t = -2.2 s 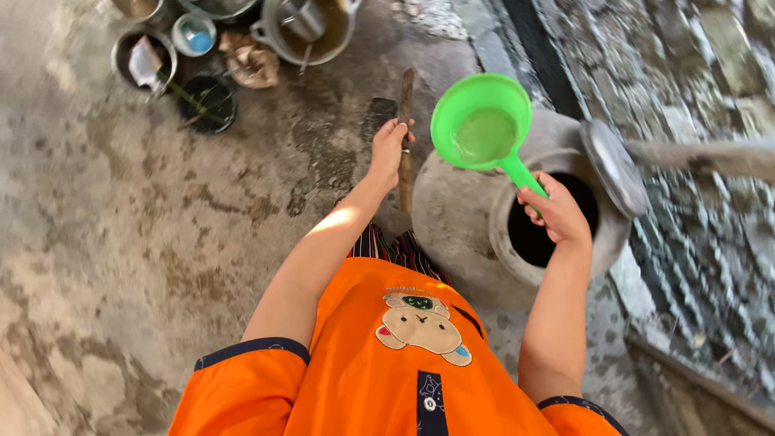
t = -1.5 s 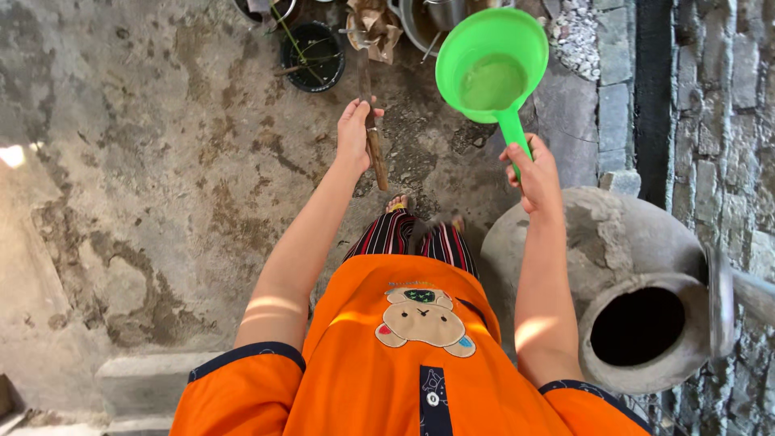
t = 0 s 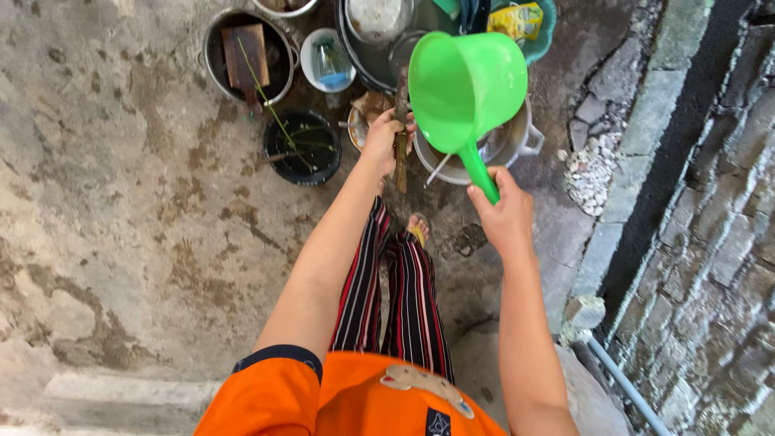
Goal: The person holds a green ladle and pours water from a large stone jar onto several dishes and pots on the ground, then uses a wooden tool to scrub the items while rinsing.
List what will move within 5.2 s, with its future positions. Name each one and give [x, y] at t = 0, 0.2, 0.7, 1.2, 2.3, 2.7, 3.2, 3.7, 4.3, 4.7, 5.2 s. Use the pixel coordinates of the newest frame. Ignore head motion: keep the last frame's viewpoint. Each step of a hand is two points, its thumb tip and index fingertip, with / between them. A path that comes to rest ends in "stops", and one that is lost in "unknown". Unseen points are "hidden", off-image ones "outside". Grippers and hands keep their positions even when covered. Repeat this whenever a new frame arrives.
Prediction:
green plastic ladle: [467, 92] [456, 59] [454, 27] [458, 26] [469, 33] [458, 31] [468, 35] [457, 27] [458, 21] [451, 20] [468, 28]
rusty wooden-handled knife: [401, 128] [399, 111] [402, 68] [409, 72] [414, 88] [414, 91] [417, 97] [419, 103] [420, 100] [437, 114] [424, 88]
left hand: [403, 125]/[408, 111] [402, 90]/[408, 77] [401, 58]/[409, 53] [409, 54]/[412, 47] [413, 56]/[419, 58] [413, 53]/[416, 47] [412, 54]/[412, 44] [415, 59]/[412, 47] [413, 48]/[414, 44] [408, 40]/[417, 46] [398, 34]/[411, 38]
right hand: [471, 187]/[484, 179] [458, 155]/[470, 148] [454, 122]/[466, 121] [460, 123]/[473, 122] [466, 131]/[478, 128] [459, 132]/[471, 127] [465, 134]/[477, 132] [457, 129]/[470, 124] [456, 124]/[470, 119] [451, 126]/[464, 120] [459, 130]/[467, 127]

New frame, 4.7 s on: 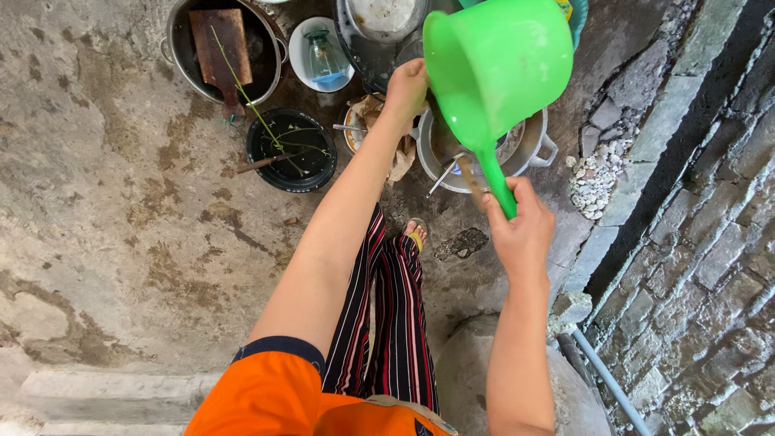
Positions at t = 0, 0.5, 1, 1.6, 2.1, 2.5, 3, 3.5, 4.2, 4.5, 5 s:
green plastic ladle: [496, 69] [511, 72] [488, 66] [533, 85] [483, 80] [582, 75] [534, 63] [551, 82] [551, 101] [554, 101] [546, 107]
rusty wooden-handled knife: [458, 151] [444, 122] [444, 108] [444, 93] [446, 96] [448, 99] [449, 137] [460, 111] [457, 130] [456, 135] [450, 144]
left hand: [428, 64]/[438, 69] [417, 57]/[432, 61] [425, 72]/[429, 63] [403, 62]/[411, 58] [414, 73]/[425, 64] [395, 84]/[408, 85] [403, 108]/[411, 117] [448, 115]/[444, 102] [461, 102]/[447, 123] [444, 89]/[455, 107] [413, 81]/[435, 87]
right hand: [487, 195]/[502, 189] [490, 190]/[501, 187] [473, 190]/[487, 186] [498, 200]/[510, 197] [474, 202]/[487, 197] [514, 186]/[527, 188] [502, 163]/[517, 160] [496, 168]/[509, 167] [490, 187]/[503, 186] [491, 189]/[506, 188] [488, 196]/[503, 194]

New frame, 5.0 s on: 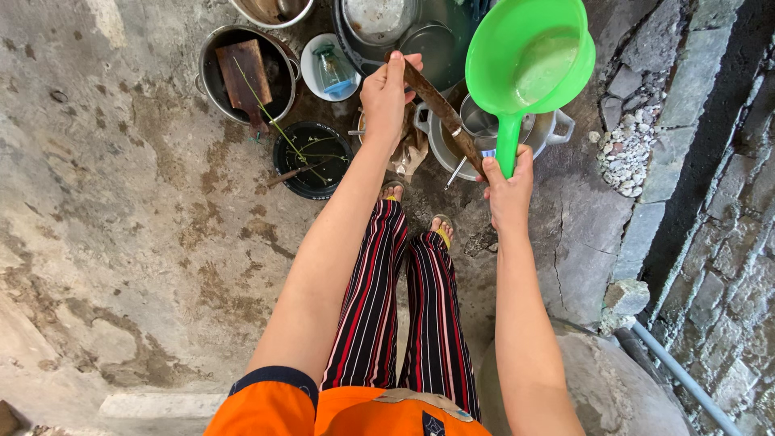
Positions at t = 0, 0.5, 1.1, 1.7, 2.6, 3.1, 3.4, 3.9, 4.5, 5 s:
green plastic ladle: [528, 57] [538, 58] [562, 77] [657, 121] outside outside outside outside outside outside
rusty wooden-handled knife: [441, 109] [446, 113] [470, 123] [528, 148] [684, 382] outside outside outside outside outside
left hand: [395, 54]/[419, 59] [384, 47]/[416, 64] [400, 68]/[414, 82] [386, 100]/[463, 91] [649, 415]/[666, 401] outside outside outside outside outside
right hand: [486, 155]/[501, 152] [495, 158]/[510, 153] [511, 174]/[526, 173] [560, 223]/[577, 219] outside outside outside outside outside outside

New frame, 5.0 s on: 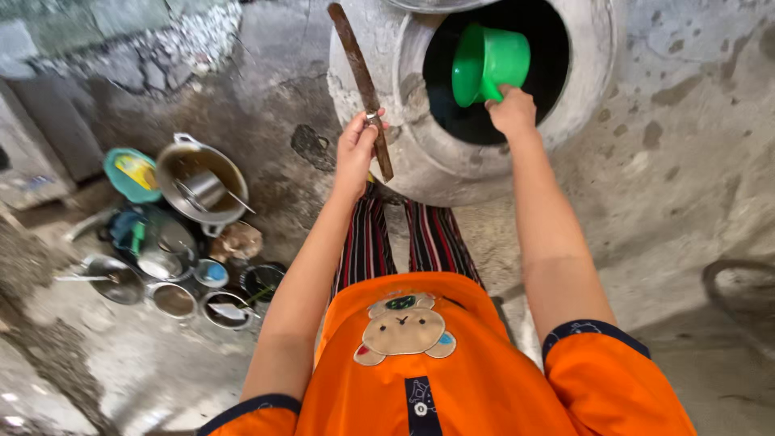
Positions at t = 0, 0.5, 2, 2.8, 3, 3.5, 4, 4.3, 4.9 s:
green plastic ladle: [489, 64] [480, 68] [477, 89] [404, 136] [314, 156] [133, 275] [101, 389] [99, 417] [43, 404]
rusty wooden-handled knife: [364, 91] [367, 50] [345, 107] [277, 163] [238, 198] [168, 332] [175, 409] outside [148, 401]
left hand: [374, 125]/[382, 109] [382, 88]/[386, 70] [364, 131]/[369, 112] [301, 183]/[301, 163] [262, 217]/[259, 195] [191, 336]/[185, 323] [184, 410]/[185, 399] outside/[182, 430] [155, 398]/[151, 397]
right hand: [489, 104]/[498, 88] [479, 97]/[487, 86] [517, 103]/[511, 106] [494, 142]/[493, 133] [405, 163]/[405, 147] [217, 267]/[229, 261] [141, 375]/[138, 368] [140, 404]/[136, 398] [89, 390]/[79, 383]

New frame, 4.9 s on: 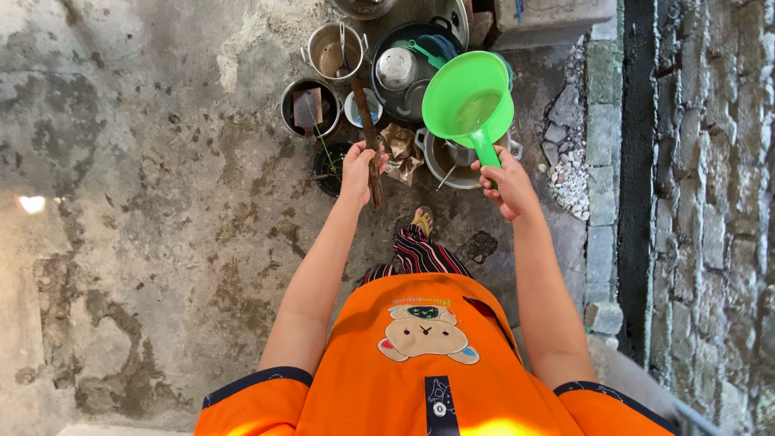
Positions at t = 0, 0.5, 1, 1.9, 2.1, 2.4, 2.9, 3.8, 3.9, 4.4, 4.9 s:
green plastic ladle: [469, 102] [477, 43] [458, 32] [448, 28] [450, 27] [446, 34] [448, 20] [478, 31] [480, 32] [526, 55] [591, 131]
rusty wooden-handled knife: [369, 139] [399, 99] [409, 88] [412, 91] [412, 89] [411, 87] [417, 85] [419, 85] [420, 89] [430, 91] [479, 110]
left hand: [372, 150]/[374, 145] [400, 105]/[402, 105] [413, 91]/[411, 83] [414, 87]/[418, 89] [413, 86]/[418, 85] [408, 76]/[412, 76] [417, 72]/[423, 77] [421, 86]/[424, 79] [422, 88]/[426, 82] [433, 90]/[433, 82] [479, 115]/[485, 108]
right hand: [482, 171]/[481, 151] [487, 111]/[491, 104] [459, 92]/[465, 89] [442, 75]/[448, 71] [445, 74]/[451, 72] [445, 80]/[450, 75] [444, 73]/[450, 65] [460, 90]/[469, 80] [462, 92]/[471, 82] [488, 117]/[500, 108] [522, 177]/[541, 172]

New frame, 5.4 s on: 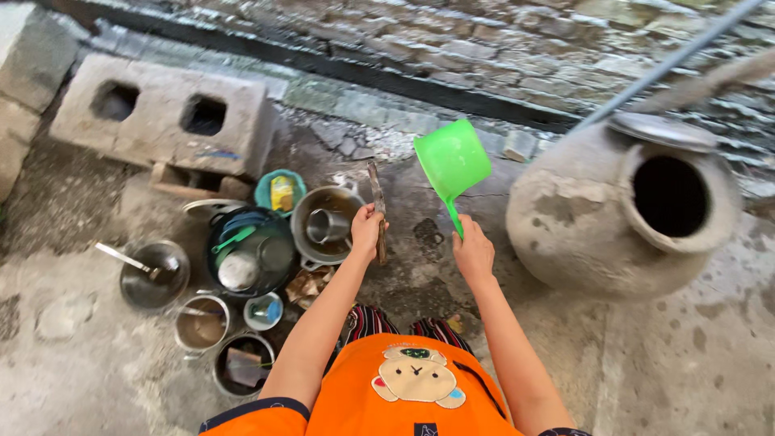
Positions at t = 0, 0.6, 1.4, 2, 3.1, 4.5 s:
green plastic ladle: [453, 161] [663, 198] outside outside outside outside
rusty wooden-handled knife: [378, 212] [515, 206] [608, 157] [610, 132] [638, 139] [510, 216]
left hand: [381, 214]/[381, 208] [520, 213]/[518, 202] [609, 163]/[607, 153] [614, 139]/[609, 132] [644, 145]/[634, 136] [522, 241]/[504, 228]
right hand: [454, 233]/[460, 219] [600, 262]/[616, 250] [703, 225]/[719, 212] [717, 183]/[725, 170] [730, 159]/[746, 140] [518, 218]/[520, 221]

